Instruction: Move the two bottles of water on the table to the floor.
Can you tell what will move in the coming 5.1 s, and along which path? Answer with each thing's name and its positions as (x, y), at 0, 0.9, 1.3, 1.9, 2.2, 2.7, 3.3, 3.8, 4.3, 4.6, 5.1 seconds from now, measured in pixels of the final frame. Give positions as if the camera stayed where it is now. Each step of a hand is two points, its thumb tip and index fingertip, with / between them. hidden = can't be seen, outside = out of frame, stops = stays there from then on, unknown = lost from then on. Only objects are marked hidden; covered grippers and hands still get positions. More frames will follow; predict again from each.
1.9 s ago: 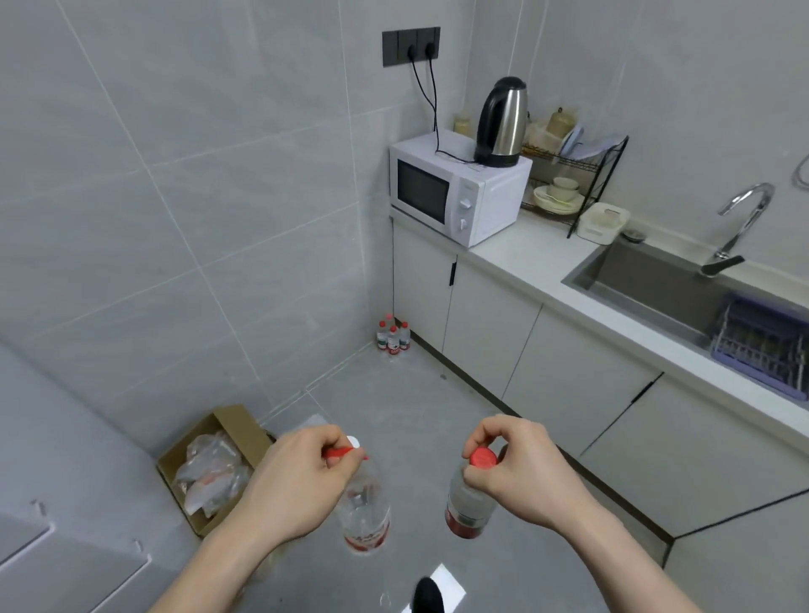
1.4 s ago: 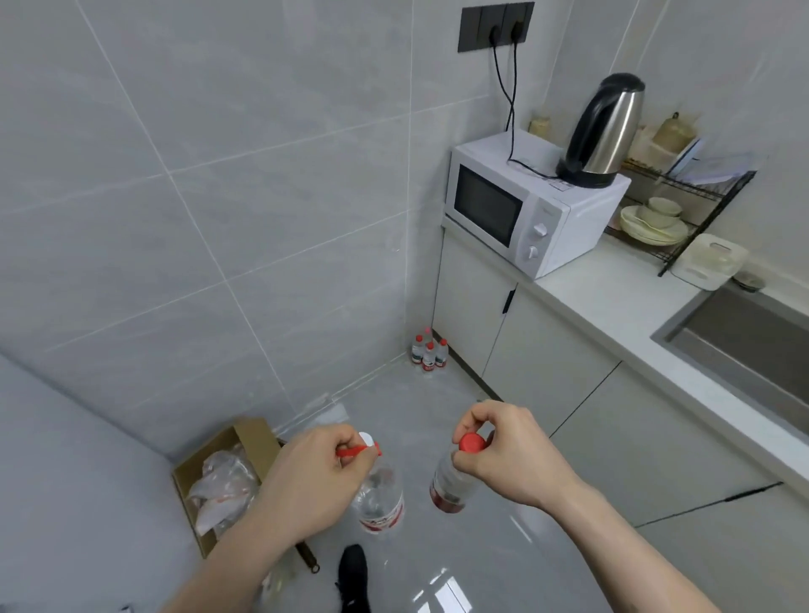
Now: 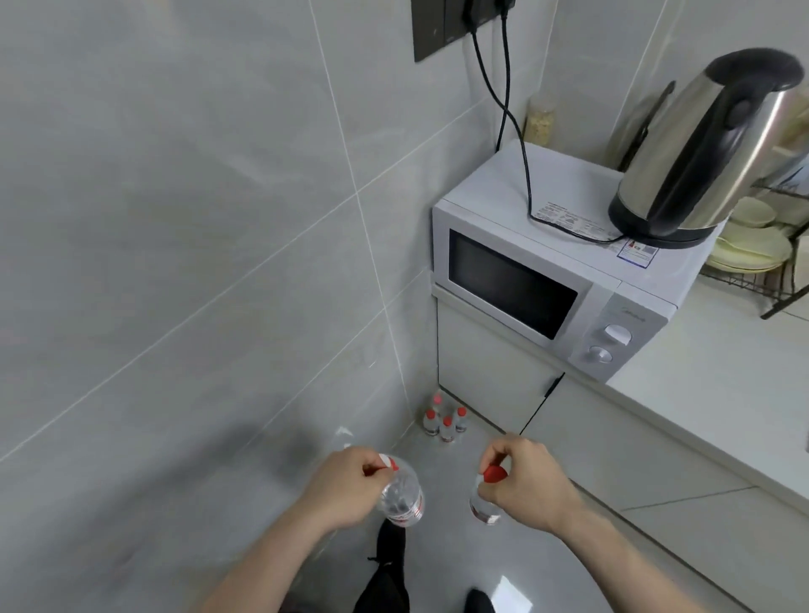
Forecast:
large water bottle with white cap and red handle: (401, 492) (410, 417) (414, 422) (419, 414) (420, 414) (420, 419) (428, 392) hidden hidden hidden hidden
small red-capped water bottle: (488, 498) (454, 434) (447, 440) (436, 431) (435, 433) (440, 436) (440, 436) hidden hidden hidden hidden
left hand: (391, 468)/(378, 489) (403, 425)/(403, 428) (413, 425)/(415, 428) (418, 414)/(420, 418) (420, 418)/(420, 426) (417, 428)/(422, 426) (408, 426)/(419, 417) (471, 383)/(490, 371) (700, 455)/(756, 455) outside unknown
right hand: (492, 491)/(487, 483) (455, 446)/(457, 440) (448, 451)/(445, 445) (432, 439)/(430, 432) (435, 438)/(434, 433) (442, 450)/(444, 439) (462, 452)/(462, 433) (512, 429)/(533, 410) (711, 568)/(782, 559) outside unknown

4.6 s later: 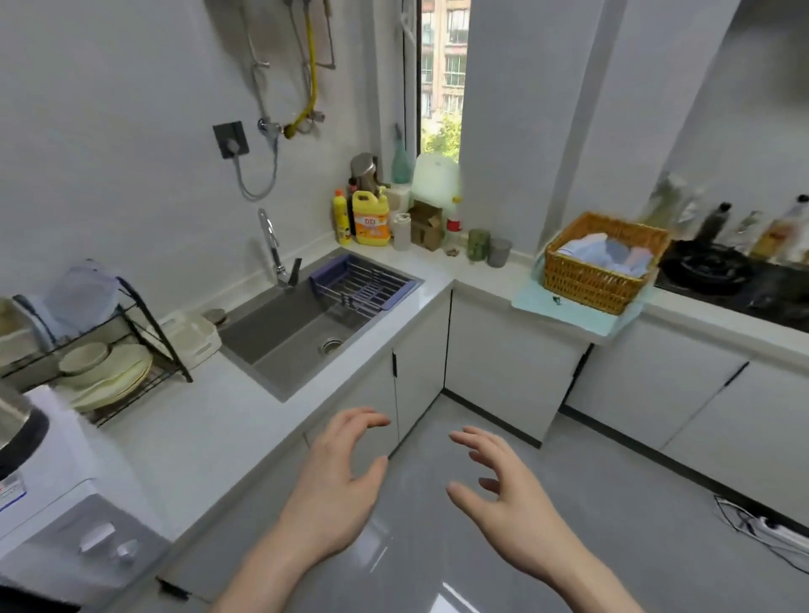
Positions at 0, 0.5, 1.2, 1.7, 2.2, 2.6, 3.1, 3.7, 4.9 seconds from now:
left hand: (382, 453)/(393, 420) (598, 394)/(620, 366) (765, 301)/(797, 284) outside outside outside outside outside outside
right hand: (453, 481)/(449, 434) (684, 408)/(690, 365) outside outside outside outside outside outside outside

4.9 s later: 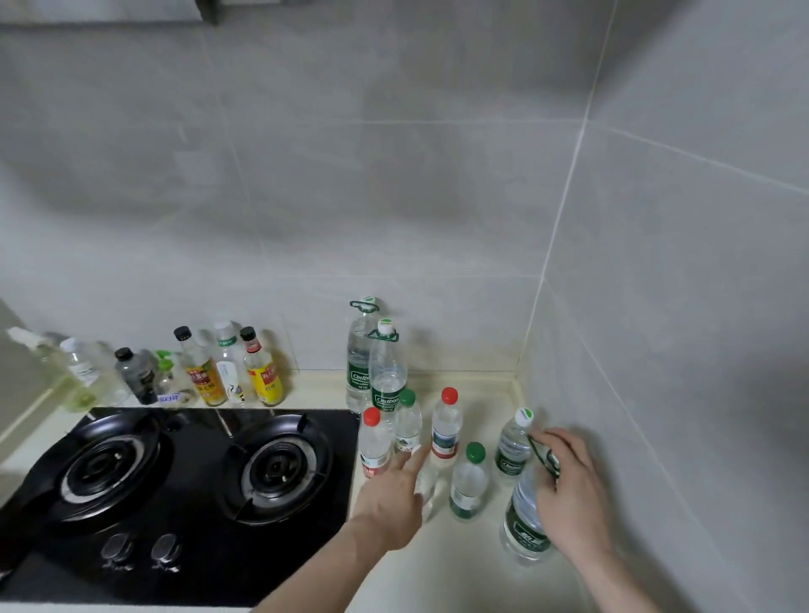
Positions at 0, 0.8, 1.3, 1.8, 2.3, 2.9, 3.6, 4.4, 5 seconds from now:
small white-capped water bottle with red label: (423, 480) (418, 544) (410, 591) (404, 590) outside outside outside hidden hidden
large water bottle with green label and handle: (530, 512) (531, 514) (530, 516) (533, 521) (431, 601) outside outside hidden hidden
left hand: (420, 492)/(425, 439) (418, 532)/(411, 511) (418, 564)/(411, 545) (400, 575)/(403, 555) outside outside unknown
right hand: (546, 479)/(531, 439) (545, 483)/(533, 447) (539, 492)/(527, 476) (527, 476)/(546, 500) (366, 540)/(410, 560) outside outside unknown

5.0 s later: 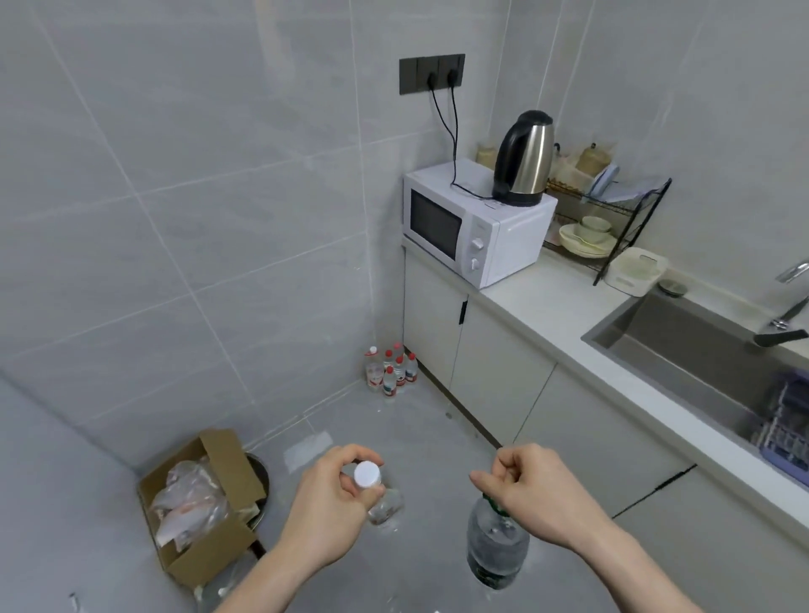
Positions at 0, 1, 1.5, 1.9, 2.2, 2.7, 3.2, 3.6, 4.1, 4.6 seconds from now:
small white-capped water bottle with red label: (380, 497) (293, 315) (307, 273) (315, 280) (325, 289) (350, 329) (358, 357) (365, 365) (362, 362) (362, 342)
large water bottle with green label and handle: (497, 541) (353, 326) (349, 273) (345, 272) (351, 284) (375, 327) (378, 353) (375, 353) (375, 352) (372, 338)
left hand: (384, 488)/(384, 470) (296, 312)/(298, 299) (306, 277)/(308, 267) (316, 283)/(317, 275) (323, 296)/(328, 292) (343, 334)/(350, 334) (350, 363)/(357, 362) (354, 369)/(362, 370) (353, 368)/(365, 367) (335, 339)/(345, 342)
right hand: (473, 470)/(510, 493) (348, 288)/(368, 296) (346, 264)/(358, 263) (347, 269)/(354, 272) (352, 291)/(357, 292) (369, 340)/(373, 339) (372, 364)/(374, 364) (370, 359)/(368, 360) (366, 357)/(365, 358) (368, 354)/(374, 355)

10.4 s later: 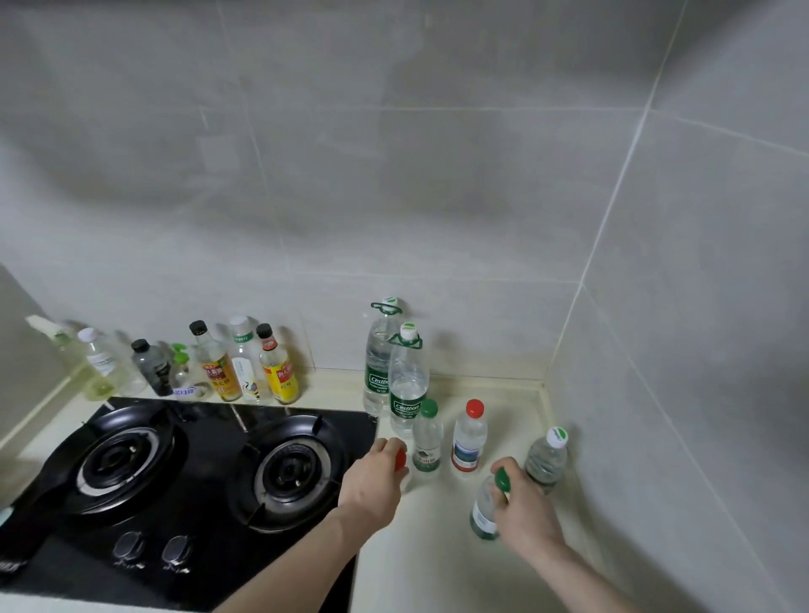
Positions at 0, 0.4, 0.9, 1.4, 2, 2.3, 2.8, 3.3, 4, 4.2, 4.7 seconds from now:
small water bottle with red cap and red label: (399, 470) (397, 534) (396, 571) (377, 605) outside outside outside hidden hidden hidden hidden
small green-capped water bottle: (489, 506) (487, 508) (469, 578) (437, 565) outside outside outside outside hidden hidden hidden
left hand: (404, 463)/(404, 453) (399, 516)/(395, 502) (399, 559)/(393, 542) (366, 601)/(361, 576) outside outside outside unknown
right hand: (498, 489)/(494, 478) (484, 488)/(489, 483) (471, 551)/(467, 544) (430, 575)/(419, 548) outside outside outside unknown

